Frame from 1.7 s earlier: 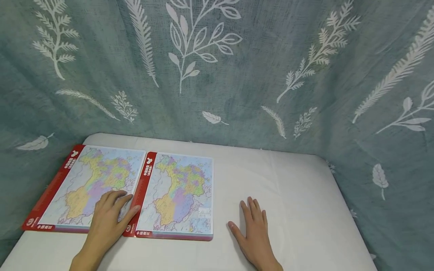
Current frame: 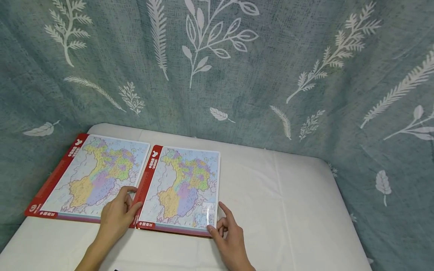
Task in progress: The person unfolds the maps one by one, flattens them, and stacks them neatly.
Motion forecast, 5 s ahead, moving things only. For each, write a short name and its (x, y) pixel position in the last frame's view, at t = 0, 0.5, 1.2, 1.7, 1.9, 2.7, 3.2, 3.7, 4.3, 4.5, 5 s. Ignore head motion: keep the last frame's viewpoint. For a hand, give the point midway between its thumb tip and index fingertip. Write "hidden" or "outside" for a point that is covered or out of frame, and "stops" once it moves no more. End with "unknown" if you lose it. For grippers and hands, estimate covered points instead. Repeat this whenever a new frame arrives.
red-edged folding map of China: (179, 190) (181, 189) (187, 186) (191, 186) (191, 186) (196, 186) (199, 187) (203, 186) (208, 187) (210, 187) (214, 188)
right hand: (218, 211) (221, 211) (230, 212) (234, 212) (236, 212) (244, 212) (250, 213) (257, 215) (267, 217) (269, 217) (276, 218)

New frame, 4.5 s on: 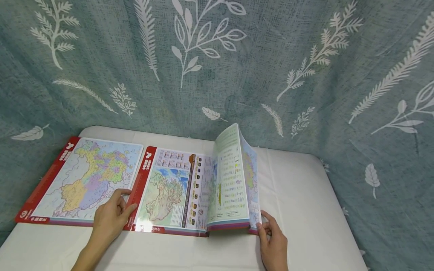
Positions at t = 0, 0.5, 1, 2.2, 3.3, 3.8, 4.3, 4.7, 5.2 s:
red-edged folding map of China: (205, 187) (209, 187) (213, 188) (219, 189) (223, 190) (225, 191) (227, 192) (229, 193) (230, 194)
right hand: (263, 214) (270, 214) (277, 217) (296, 221) (306, 224) (309, 225) (316, 227) (323, 228) (330, 228)

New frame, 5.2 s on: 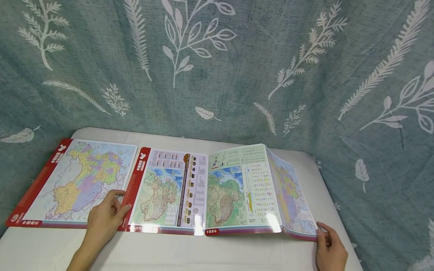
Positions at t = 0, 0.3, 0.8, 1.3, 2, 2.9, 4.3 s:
left hand: (137, 197) (137, 197) (138, 197) (137, 196) (136, 196) (136, 195) (124, 193)
right hand: (322, 223) (326, 224) (335, 225) (342, 226) (342, 228) (275, 209) (197, 203)

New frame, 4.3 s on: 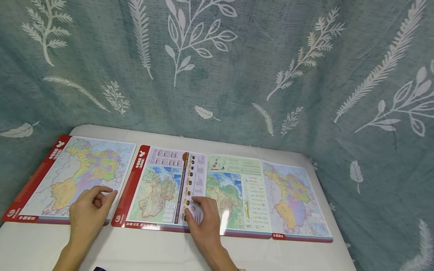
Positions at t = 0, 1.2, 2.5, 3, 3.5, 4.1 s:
red-edged folding map of China: (77, 178) (77, 178) (77, 178) (76, 178) (80, 180) (87, 181)
left hand: (123, 190) (97, 189) (37, 193) (30, 197) (34, 195) (40, 196)
right hand: (196, 201) (149, 202) (121, 212) (120, 213) (120, 211) (125, 208)

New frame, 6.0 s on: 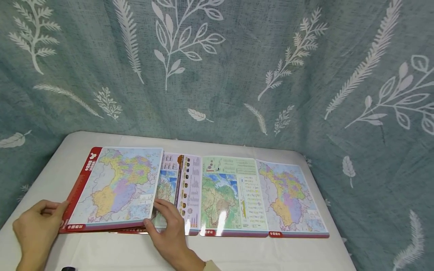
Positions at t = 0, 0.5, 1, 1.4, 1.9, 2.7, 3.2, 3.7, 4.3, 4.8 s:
red-edged folding map of China: (115, 187) (125, 187) (130, 186) (136, 186) (145, 188) (155, 189) (159, 190) stops
left hand: (72, 203) (86, 202) (91, 201) (100, 202) (112, 202) (122, 204) (127, 206) (130, 204) stops
right hand: (156, 208) (166, 207) (171, 208) (178, 207) (188, 209) (199, 213) (202, 214) (202, 213) (202, 213) (202, 217)

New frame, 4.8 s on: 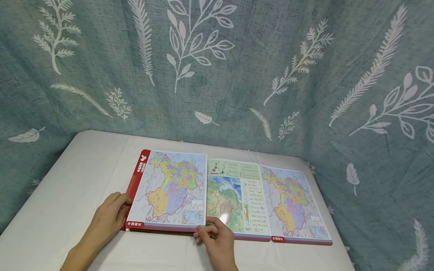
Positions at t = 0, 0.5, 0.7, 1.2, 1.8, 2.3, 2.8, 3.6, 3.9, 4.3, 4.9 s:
red-edged folding map of China: (167, 189) (171, 187) (174, 185) (182, 184) (191, 184) (198, 184) (203, 184) (212, 185) (214, 186) (217, 187) (221, 190)
right hand: (206, 218) (212, 216) (216, 215) (227, 213) (241, 211) (248, 211) (257, 212) (274, 214) (280, 215) (290, 218) (304, 222)

